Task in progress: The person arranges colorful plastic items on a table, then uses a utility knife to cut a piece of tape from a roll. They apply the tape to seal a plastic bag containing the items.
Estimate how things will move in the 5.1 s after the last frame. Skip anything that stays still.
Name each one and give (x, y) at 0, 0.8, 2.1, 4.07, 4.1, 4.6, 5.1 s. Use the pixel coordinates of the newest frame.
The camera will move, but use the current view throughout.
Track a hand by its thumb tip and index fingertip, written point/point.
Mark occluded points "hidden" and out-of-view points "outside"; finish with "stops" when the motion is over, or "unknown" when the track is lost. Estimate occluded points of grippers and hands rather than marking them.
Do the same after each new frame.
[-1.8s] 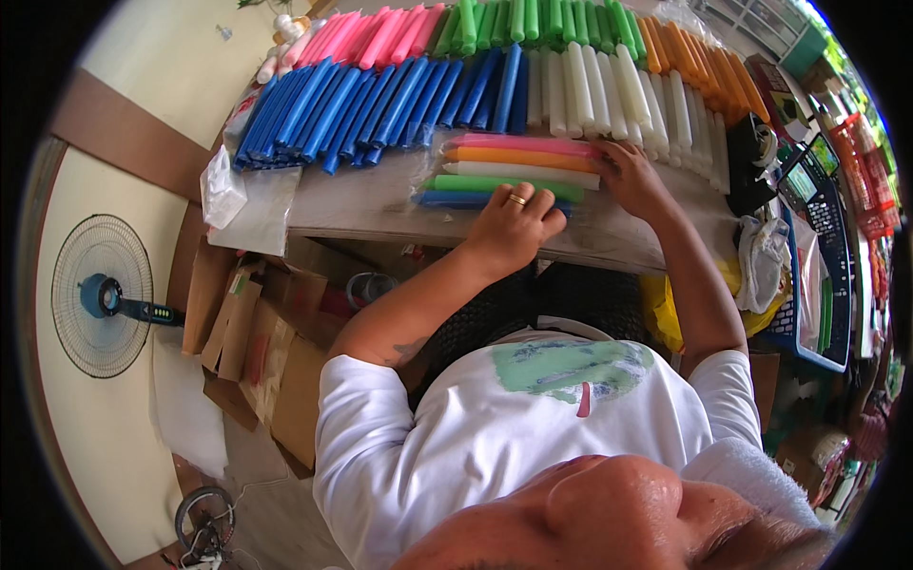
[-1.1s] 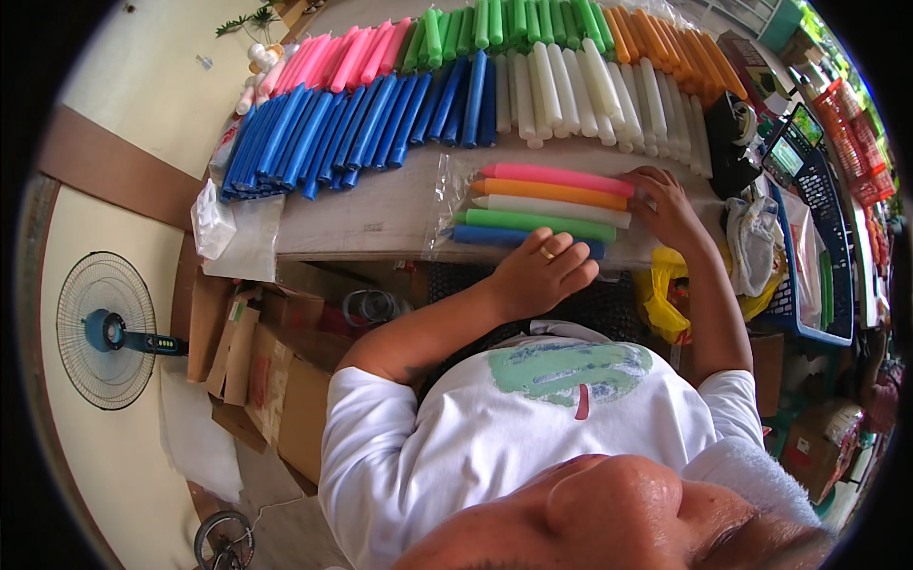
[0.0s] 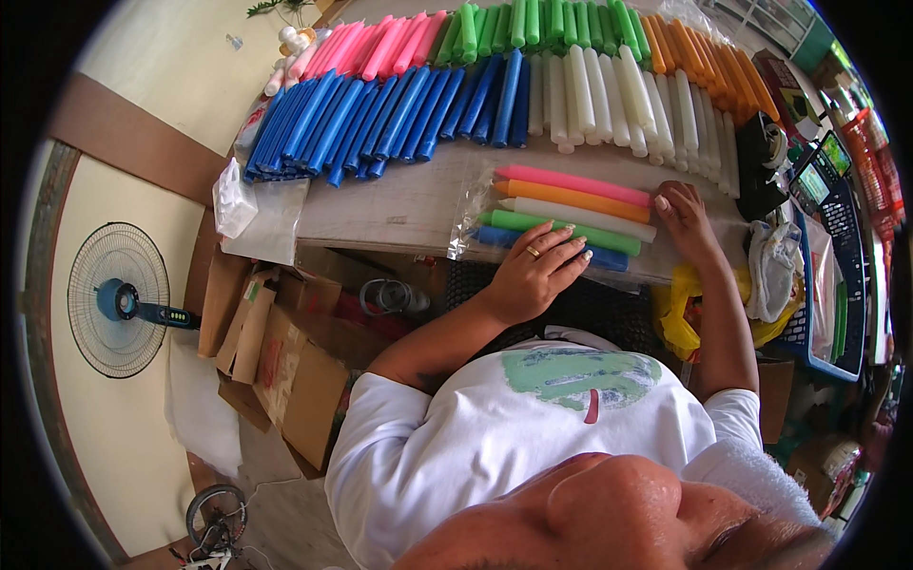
clear plastic bag of five colored candles: (568, 214) (562, 213) (559, 213) (549, 205) (548, 205) (548, 202) (543, 198)
left hand: (572, 271)/(585, 259) (552, 232)/(549, 207) (568, 266)/(575, 250) (567, 275)/(580, 266) (567, 276)/(580, 266) (568, 270)/(578, 261) (567, 266)/(577, 257)
right hand: (653, 203)/(655, 196) (647, 216)/(639, 195) (661, 194)/(650, 211) (646, 229)/(635, 210) (646, 230)/(633, 210) (645, 230)/(627, 215) (645, 228)/(622, 204)

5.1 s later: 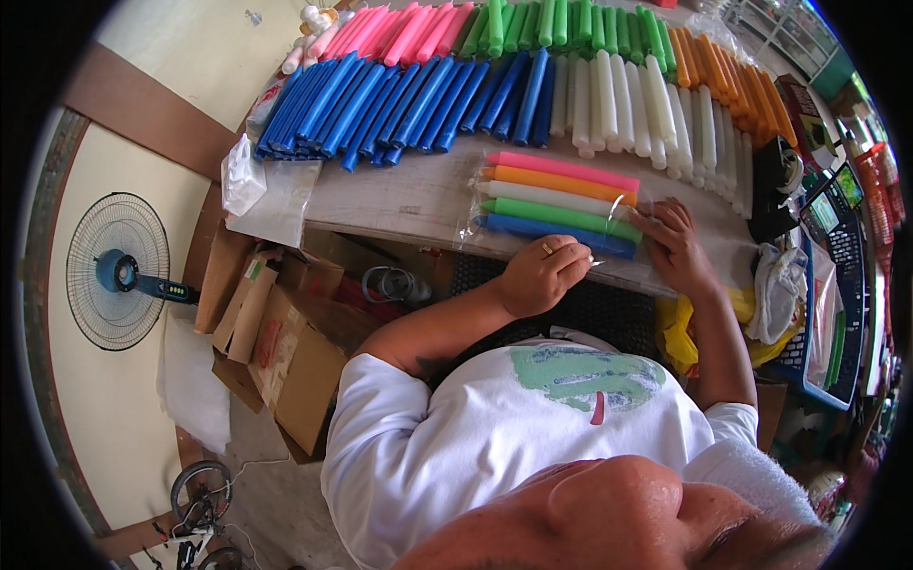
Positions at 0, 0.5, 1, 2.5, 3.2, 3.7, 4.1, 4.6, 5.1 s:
left hand: (577, 271)/(588, 263) (577, 274)/(585, 265) (575, 275)/(585, 267) (578, 276)/(584, 266) (580, 273)/(591, 268) (584, 276)/(596, 265) (584, 279)/(598, 269) (595, 280)/(604, 269) (602, 284)/(610, 272)
right hand: (657, 240)/(637, 214) (650, 243)/(645, 224) (648, 255)/(647, 236) (649, 243)/(649, 233) (641, 243)/(643, 234) (644, 237)/(642, 219) (639, 239)/(636, 217) (644, 262)/(649, 239) (650, 258)/(650, 227)

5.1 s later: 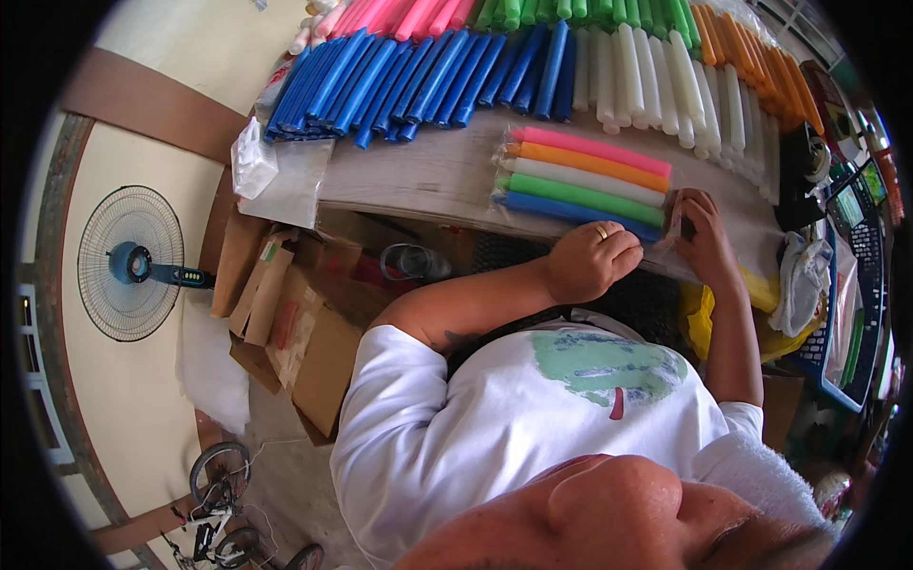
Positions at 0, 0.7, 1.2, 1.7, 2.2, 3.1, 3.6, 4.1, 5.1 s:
clear plastic bag of five colored candles: (586, 178) (582, 174) (583, 181) (585, 182) (583, 182) (577, 183) (585, 180) (594, 182) (622, 193)
left hand: (627, 265)/(636, 253) (620, 249)/(628, 240) (620, 258)/(630, 248) (625, 261)/(634, 254) (624, 259)/(635, 252) (621, 260)/(628, 254) (620, 250)/(632, 246) (633, 247)/(638, 242) (592, 246)/(603, 230)
right hand: (675, 240)/(677, 208) (670, 231)/(671, 206) (674, 226)/(670, 191) (680, 231)/(668, 185) (679, 235)/(662, 198) (677, 217)/(664, 197) (673, 259)/(668, 224) (680, 269)/(687, 250) (682, 261)/(679, 260)

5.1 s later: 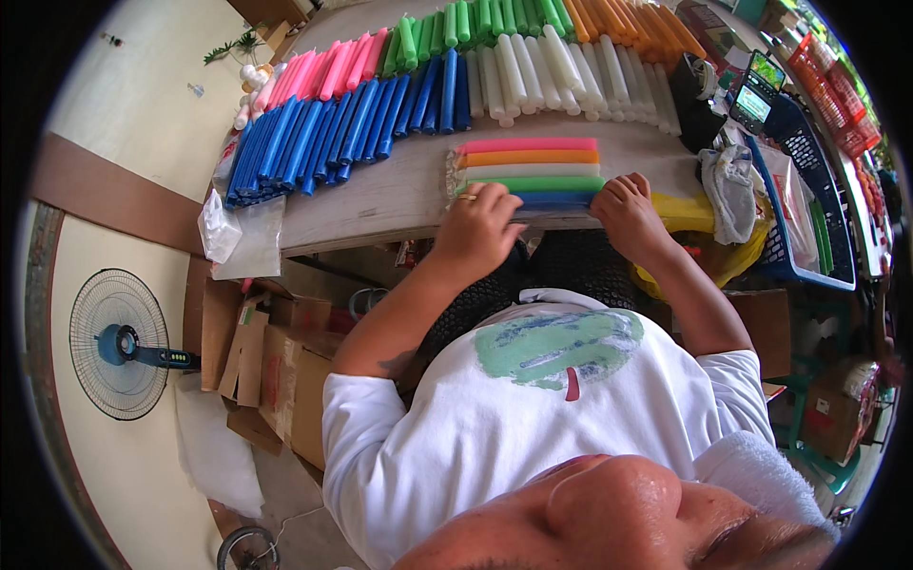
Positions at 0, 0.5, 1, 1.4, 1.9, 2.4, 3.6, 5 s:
left hand: (515, 223)/(518, 205) (535, 208)/(535, 210) (544, 203)/(547, 194) (546, 195)/(544, 184) (548, 193)/(543, 184) (557, 189)/(548, 180) (475, 203)/(461, 207) (474, 193)/(459, 202)
right hand: (604, 212)/(600, 212) (582, 218)/(581, 213) (580, 217)/(575, 213) (723, 99)/(720, 111) (713, 129)/(712, 125) (612, 195)/(616, 185) (589, 186)/(616, 170) (658, 127)/(658, 126)

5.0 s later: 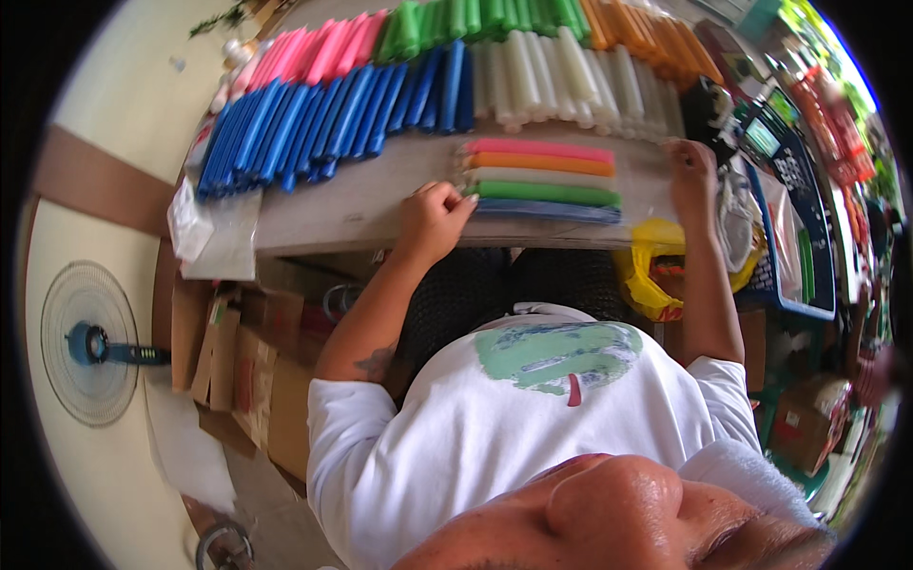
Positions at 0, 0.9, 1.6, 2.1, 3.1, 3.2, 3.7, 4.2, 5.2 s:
clear plastic bag of five colored candles: (542, 178) (541, 172) (551, 222) (586, 159) (570, 141) (575, 139) (568, 135) (540, 175) (544, 194)
left hand: (470, 199)/(452, 208) (477, 200)/(460, 204) (524, 238)/(503, 225) (541, 189)/(536, 144) (557, 132)/(544, 80) (557, 121)/(542, 69) (554, 121)/(538, 73) (580, 138)/(587, 118) (568, 252)/(585, 196)
right hand: (667, 148)/(666, 146) (513, 192)/(527, 169) (577, 231)/(554, 243) (586, 212)/(573, 188) (589, 133)/(590, 100) (594, 136)/(598, 86) (644, 147)/(636, 94) (574, 191)/(580, 166) (623, 222)/(624, 214)

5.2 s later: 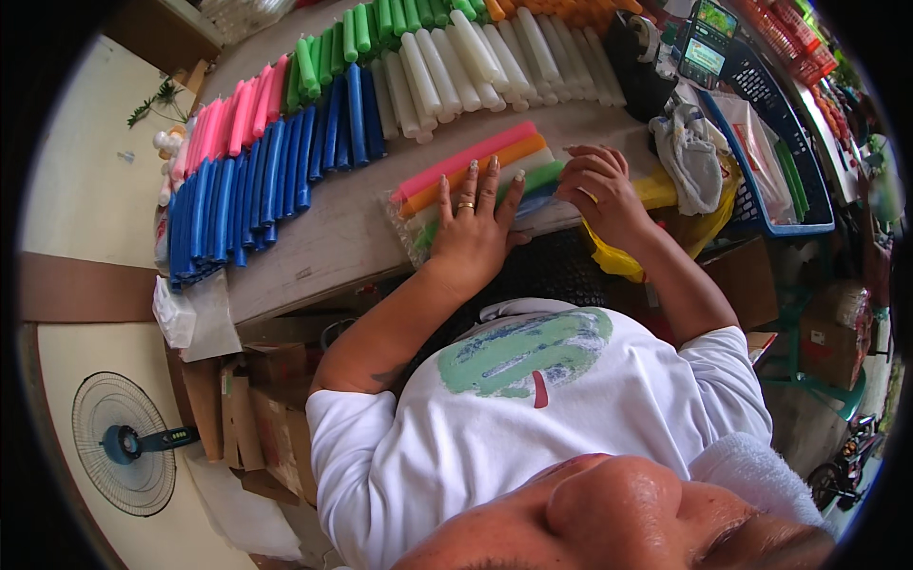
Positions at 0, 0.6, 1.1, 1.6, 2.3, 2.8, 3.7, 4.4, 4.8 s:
right hand: (568, 193)/(566, 184) (648, 208)/(657, 198) (646, 180)/(653, 152) (661, 57)/(657, 57) (668, 86)/(663, 87) (675, 79)/(666, 78) (664, 97)/(659, 86) (545, 179)/(504, 161) (551, 198)/(511, 176)

